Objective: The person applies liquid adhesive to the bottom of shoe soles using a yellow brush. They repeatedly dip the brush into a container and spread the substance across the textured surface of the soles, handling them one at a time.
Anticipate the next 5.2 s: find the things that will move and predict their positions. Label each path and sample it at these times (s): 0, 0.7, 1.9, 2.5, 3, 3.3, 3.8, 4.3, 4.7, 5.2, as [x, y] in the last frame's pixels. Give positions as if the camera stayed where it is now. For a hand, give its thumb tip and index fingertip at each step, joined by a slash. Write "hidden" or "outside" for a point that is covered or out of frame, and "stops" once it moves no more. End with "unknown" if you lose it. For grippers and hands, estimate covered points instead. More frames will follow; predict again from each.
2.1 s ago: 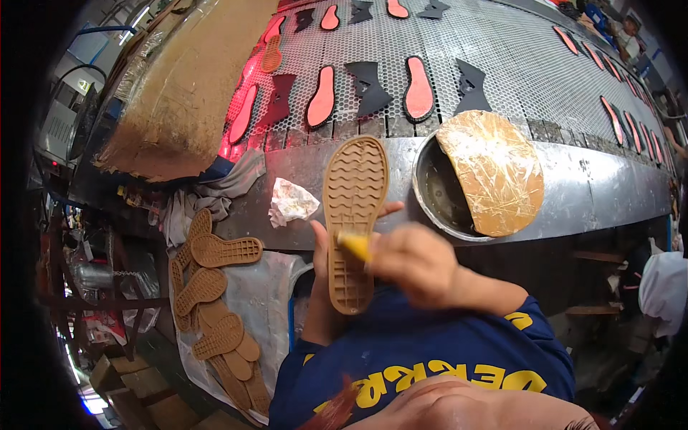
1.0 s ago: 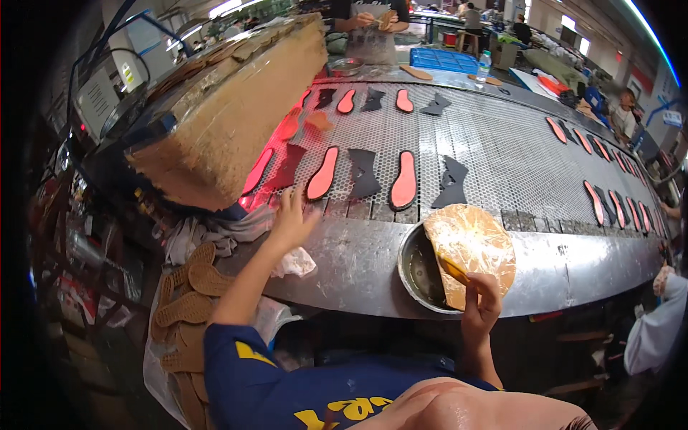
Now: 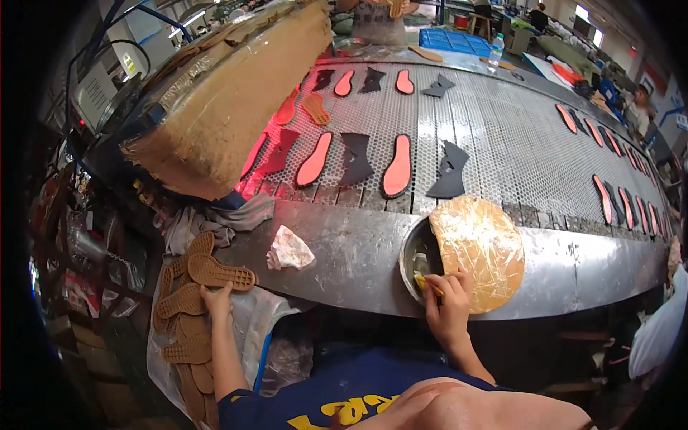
yellow brush: [428, 284] [441, 274] [399, 270] [417, 254] [383, 294] [378, 311] [377, 312] [367, 308] [433, 246] [422, 271]
tan rubber shoe sole: [220, 274] [356, 268] [381, 279] [386, 277] [361, 266] [350, 256] [349, 267] [362, 284] [341, 246] [312, 260]
left hand: [227, 281]/[206, 285] [325, 288]/[356, 271] [329, 303]/[380, 273] [328, 297]/[379, 270] [324, 268]/[369, 249] [320, 251]/[363, 234] [319, 247]/[371, 245] [334, 250]/[389, 264] [323, 249]/[352, 237] [349, 279]/[319, 242]
right hand: [430, 287]/[430, 280] [459, 271]/[455, 266] [410, 313]/[417, 290] [426, 298]/[432, 278] [404, 320]/[405, 304] [409, 333]/[404, 320] [421, 303]/[401, 300] [406, 281]/[398, 294] [468, 256]/[456, 249] [439, 274]/[434, 271]

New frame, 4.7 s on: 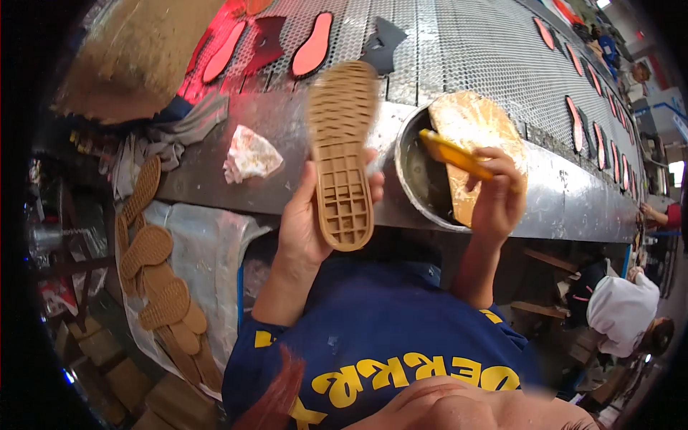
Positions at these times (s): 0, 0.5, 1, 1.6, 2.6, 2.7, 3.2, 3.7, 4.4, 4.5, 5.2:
yellow brush: [456, 156] [431, 183] [418, 178] [391, 218] [330, 262] [342, 267] [381, 138] [365, 201] [481, 176] stops
tan rubber shoe sole: [342, 156] [302, 184] [337, 206] [369, 222] [363, 214] [364, 212] [344, 217] [347, 226] outside outside outside
left hand: [307, 160]/[344, 139] [346, 197]/[302, 151] [382, 234]/[353, 156] [340, 237]/[352, 176] [361, 185]/[387, 177] [370, 188]/[389, 178] [274, 179]/[364, 166] [313, 163]/[370, 155] outside outside [155, 222]/[130, 225]
right hand: [500, 175]/[484, 164] [452, 188]/[445, 184] [461, 227]/[441, 197] [409, 290]/[404, 243] [376, 348]/[363, 301] [395, 345]/[381, 300] [408, 186]/[407, 168] [404, 232]/[391, 226] [521, 206]/[527, 195] [520, 207]/[526, 196] [498, 187]/[497, 175]

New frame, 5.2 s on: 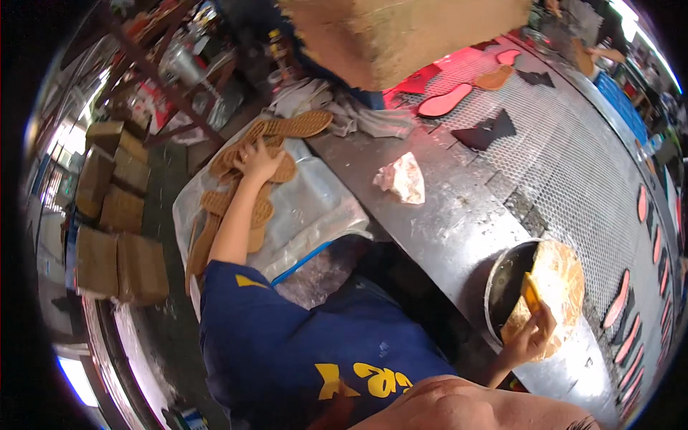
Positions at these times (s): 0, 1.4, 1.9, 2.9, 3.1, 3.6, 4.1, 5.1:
yellow brush: [531, 295] [515, 307] [512, 315] [522, 281] [519, 279] [494, 287] [468, 301] [449, 307]
tan rubber shoe sole: [295, 126] [426, 207] [458, 245] [468, 291] [467, 292] [466, 288] [469, 275] [469, 274]
left hand: [283, 153]/[260, 136] [435, 221]/[433, 150] [443, 244]/[464, 263] [448, 289]/[466, 303] [448, 292]/[465, 306] [449, 282]/[463, 305] [450, 261]/[467, 290] [455, 246]/[475, 272]
right hand: [537, 315]/[542, 305] [512, 317]/[517, 313] [520, 322]/[522, 316] [501, 308]/[516, 300] [501, 308]/[513, 299] [488, 314]/[497, 308] [461, 328]/[473, 319] [478, 319]/[471, 313]

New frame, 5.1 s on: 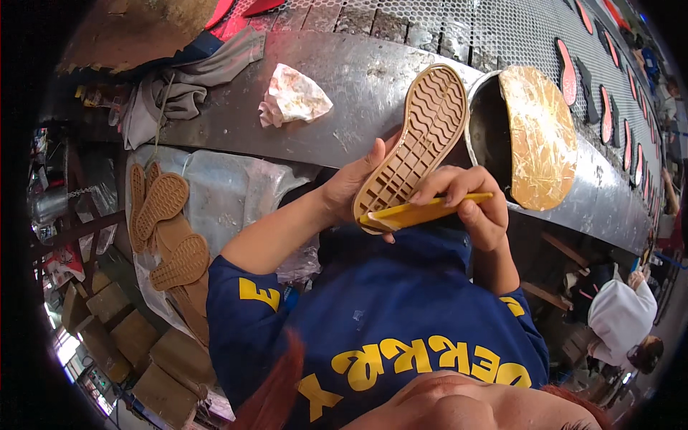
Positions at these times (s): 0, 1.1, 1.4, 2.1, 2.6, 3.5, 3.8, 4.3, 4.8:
yellow brush: [417, 213] [485, 162] [507, 158] [406, 158] [353, 177] [318, 206] [400, 145] [456, 85] [398, 169]
tan rubber shoe sole: [415, 148] [345, 152] [348, 158] [362, 182] [358, 176] [366, 170] [339, 142] [388, 144] [389, 144]
left hand: [375, 129]/[422, 139] [401, 169]/[380, 115] [397, 170]/[407, 130] [408, 172]/[397, 125] [398, 167]/[366, 120] [364, 151]/[401, 145] [387, 172]/[405, 150] [359, 131]/[419, 158] [372, 124]/[429, 148]
right hand: [464, 207]/[450, 203] [501, 171]/[500, 159] [539, 188]/[524, 168] [410, 219]/[417, 178] [365, 246]/[371, 202] [353, 265]/[351, 234] [409, 190]/[435, 184] [458, 132]/[466, 113] [424, 201]/[417, 190]

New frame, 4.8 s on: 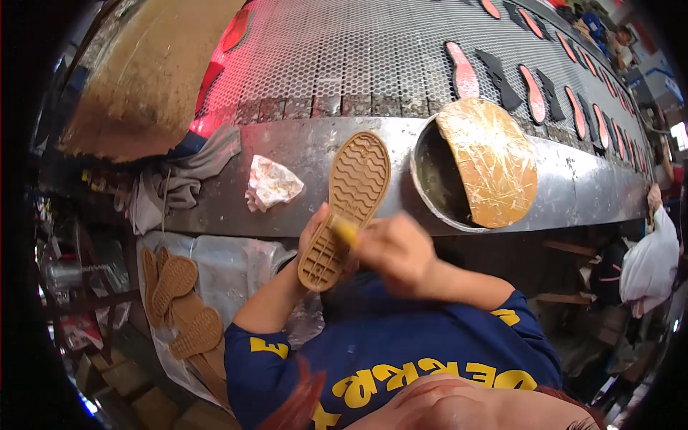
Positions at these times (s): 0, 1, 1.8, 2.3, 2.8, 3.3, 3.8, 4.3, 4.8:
yellow brush: [346, 231] [453, 168] [455, 193] [447, 195] [467, 198] [472, 165] [431, 154] [404, 181] [385, 232]
tan rubber shoe sole: [345, 210] [270, 48] [251, 35] stops
tan rubber shoe sole: [174, 284] [174, 284] [171, 280] [158, 198] [325, 154] [364, 176] [378, 196] [378, 199] [368, 199]
left hand: [323, 198]/[380, 203] [228, 80]/[266, 58] [174, 294]/[158, 269] [151, 220]/[140, 209] [314, 199]/[316, 185] [346, 232]/[366, 206] [347, 279]/[387, 233] [337, 286]/[385, 235] [333, 252]/[372, 208]
right hand: [376, 251]/[363, 244] [491, 192]/[494, 177] [470, 204]/[469, 194] [453, 209]/[453, 201] [484, 196]/[477, 189] [503, 193]/[491, 175] [435, 197]/[437, 171] [412, 218]/[418, 197] [403, 258]/[404, 242]

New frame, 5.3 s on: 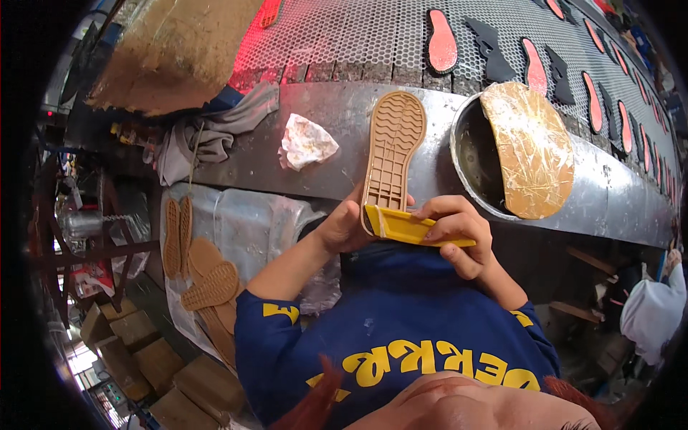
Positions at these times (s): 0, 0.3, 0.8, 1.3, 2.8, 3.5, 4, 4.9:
yellow brush: [409, 227] [412, 220] [417, 210] [490, 161] [421, 207] [334, 264] [354, 235] [360, 257]
tan rubber shoe sole: [391, 163] [400, 171] [403, 181] [340, 173] [347, 228] [366, 196] [368, 194] [371, 189]
left hand: [347, 202]/[397, 173] [346, 199]/[402, 175] [349, 198]/[406, 181] [378, 227]/[376, 162] [360, 226]/[361, 131] [411, 225]/[387, 154] [332, 184]/[384, 140] [369, 200]/[399, 142]
right hand: [440, 248]/[430, 234] [451, 223]/[437, 214] [445, 195]/[440, 188] [504, 175]/[502, 167] [440, 285]/[445, 235] [377, 348]/[368, 305] [394, 320]/[393, 278] [393, 323]/[403, 292]

